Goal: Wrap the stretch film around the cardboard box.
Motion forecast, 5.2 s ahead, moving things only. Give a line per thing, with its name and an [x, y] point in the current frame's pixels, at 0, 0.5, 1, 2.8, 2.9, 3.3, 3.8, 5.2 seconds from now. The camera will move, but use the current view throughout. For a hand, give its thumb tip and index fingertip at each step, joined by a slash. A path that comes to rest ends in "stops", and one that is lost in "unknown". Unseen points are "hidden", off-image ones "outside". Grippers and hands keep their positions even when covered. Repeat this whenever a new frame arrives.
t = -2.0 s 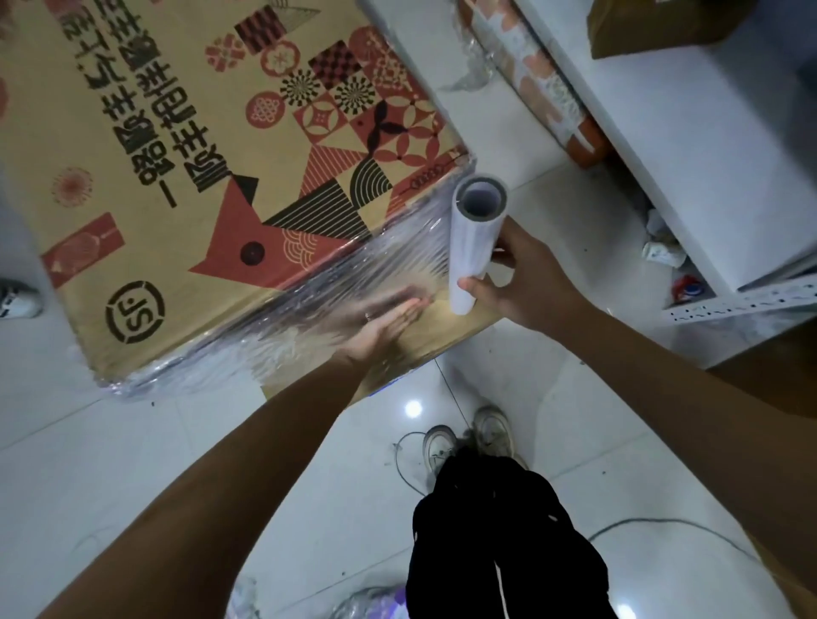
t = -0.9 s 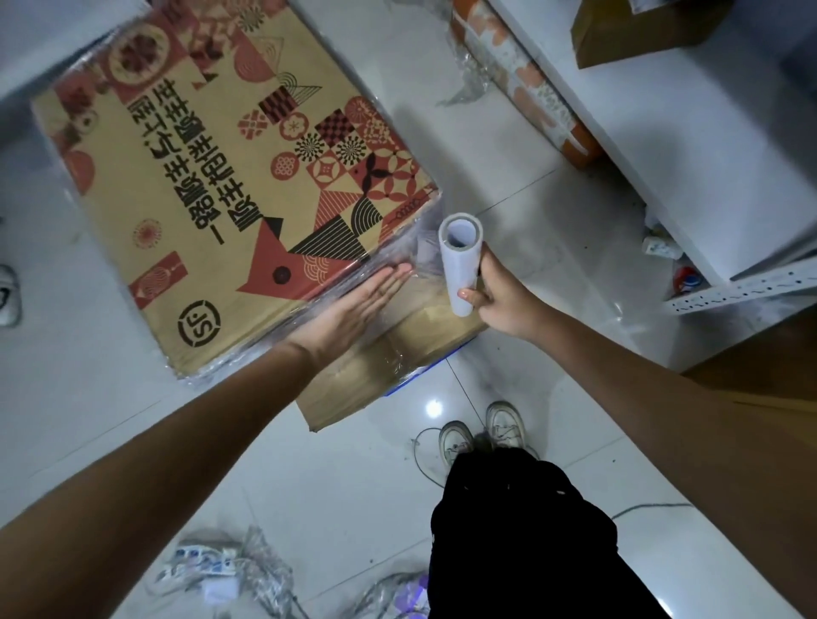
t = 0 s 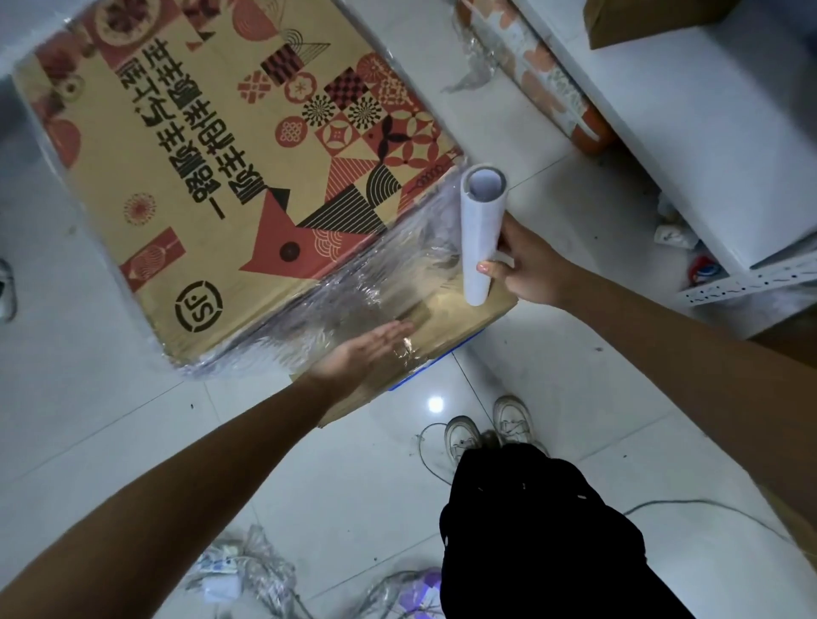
roll of clear stretch film: [481, 234] [488, 234] [494, 220] [468, 215] [471, 213] [479, 219] [489, 217] [453, 169]
left hand: [379, 354]/[420, 332] [374, 364]/[409, 329] [328, 356]/[361, 310] unknown
right hand: [479, 264]/[476, 221] [461, 269]/[483, 213] [475, 254]/[484, 211] [479, 243]/[448, 213] [481, 242]/[457, 225] [493, 246]/[462, 224] [466, 254]/[467, 216] [472, 186]/[436, 176]

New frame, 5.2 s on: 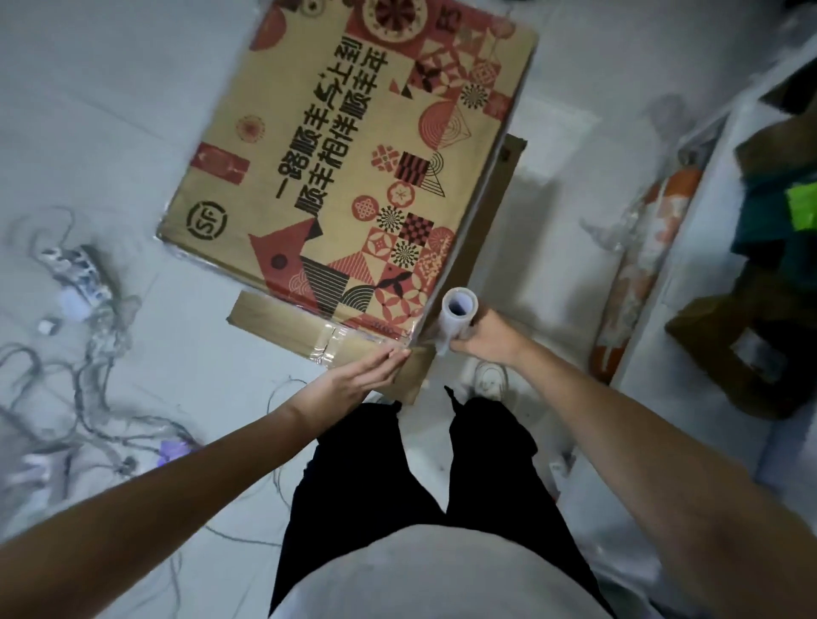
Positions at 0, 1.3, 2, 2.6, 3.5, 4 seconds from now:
roll of clear stretch film: [453, 319] [468, 303] [459, 289] [455, 275] [467, 262] [479, 247]
left hand: [362, 379]/[394, 350] [408, 391]/[413, 351] [442, 363]/[422, 332] [409, 362]/[430, 321] [474, 321]/[462, 318] unknown
right hand: [448, 342]/[442, 308] [472, 329]/[452, 303] [470, 313]/[457, 295] [463, 298]/[451, 270] [459, 296]/[451, 260] [480, 274]/[471, 244]

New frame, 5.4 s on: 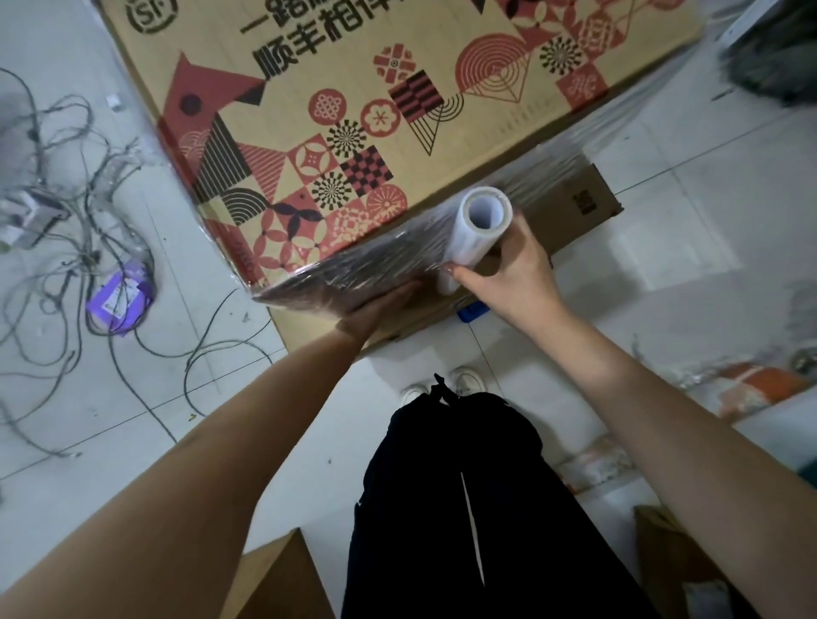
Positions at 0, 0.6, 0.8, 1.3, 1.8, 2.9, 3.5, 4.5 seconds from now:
roll of clear stretch film: [472, 237] [466, 240] [471, 245] [473, 247] [477, 249] [492, 253] [501, 240] [535, 218]
right hand: [442, 264]/[478, 215] [447, 268]/[474, 221] [450, 273]/[476, 225] [449, 276]/[475, 228] [456, 278]/[473, 244] [454, 278]/[474, 242] [493, 273]/[490, 229] [521, 252]/[521, 218]

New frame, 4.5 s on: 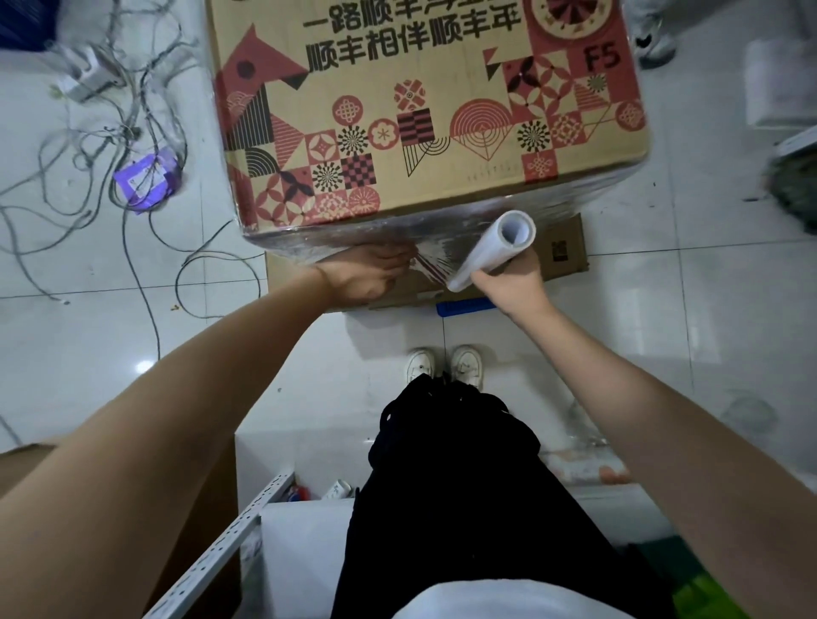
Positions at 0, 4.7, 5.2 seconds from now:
roll of clear stretch film: [492, 250] [524, 232] [514, 237]
left hand: [366, 291]/[384, 271] [435, 256]/[486, 250] [425, 249]/[488, 227]
right hand: [470, 273]/[482, 246] [506, 247]/[529, 215] [474, 251]/[517, 228]

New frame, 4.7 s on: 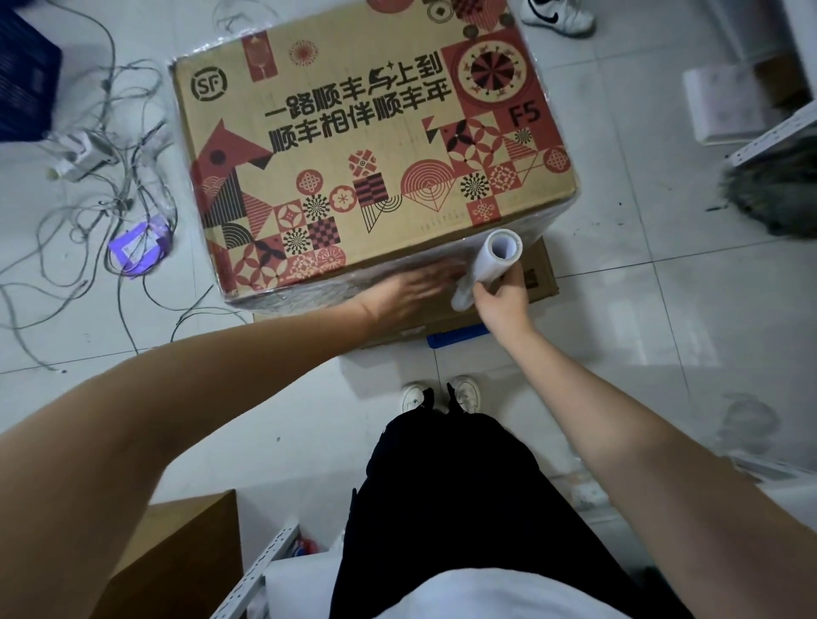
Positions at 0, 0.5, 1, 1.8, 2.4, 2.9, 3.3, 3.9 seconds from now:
roll of clear stretch film: [486, 268] [477, 274] [501, 268] [520, 257] [521, 253] [530, 268] [530, 267] [539, 267]
left hand: [406, 299]/[452, 288] [395, 294]/[448, 270] [394, 291]/[453, 268] [399, 300]/[449, 274] [433, 287]/[470, 262] stops
right hand: [471, 284]/[489, 252] [442, 290]/[480, 265] [480, 285]/[508, 254] [508, 276]/[523, 245] [499, 268]/[517, 253] [524, 286]/[531, 257] [501, 276]/[525, 245] [517, 274]/[544, 240]

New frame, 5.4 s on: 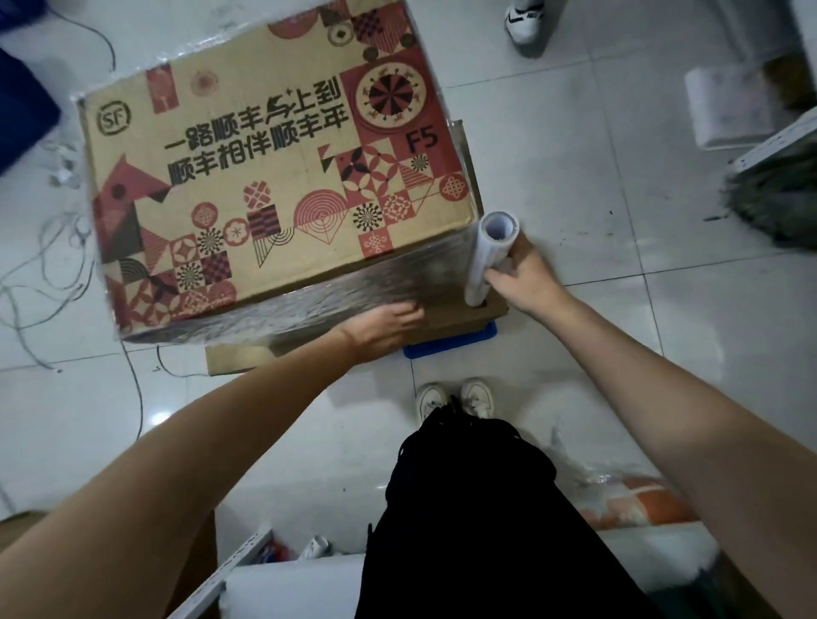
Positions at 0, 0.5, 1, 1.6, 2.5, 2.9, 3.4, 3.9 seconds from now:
roll of clear stretch film: [489, 257] [492, 241] [492, 241] [489, 241] [494, 247] [488, 248] [498, 228] [487, 224]
right hand: [479, 270]/[481, 228] [486, 266]/[474, 222] [486, 262]/[476, 218] [481, 255]/[475, 219] [487, 266]/[488, 226] [462, 262]/[477, 227] [492, 252]/[483, 213] [484, 251]/[470, 207]

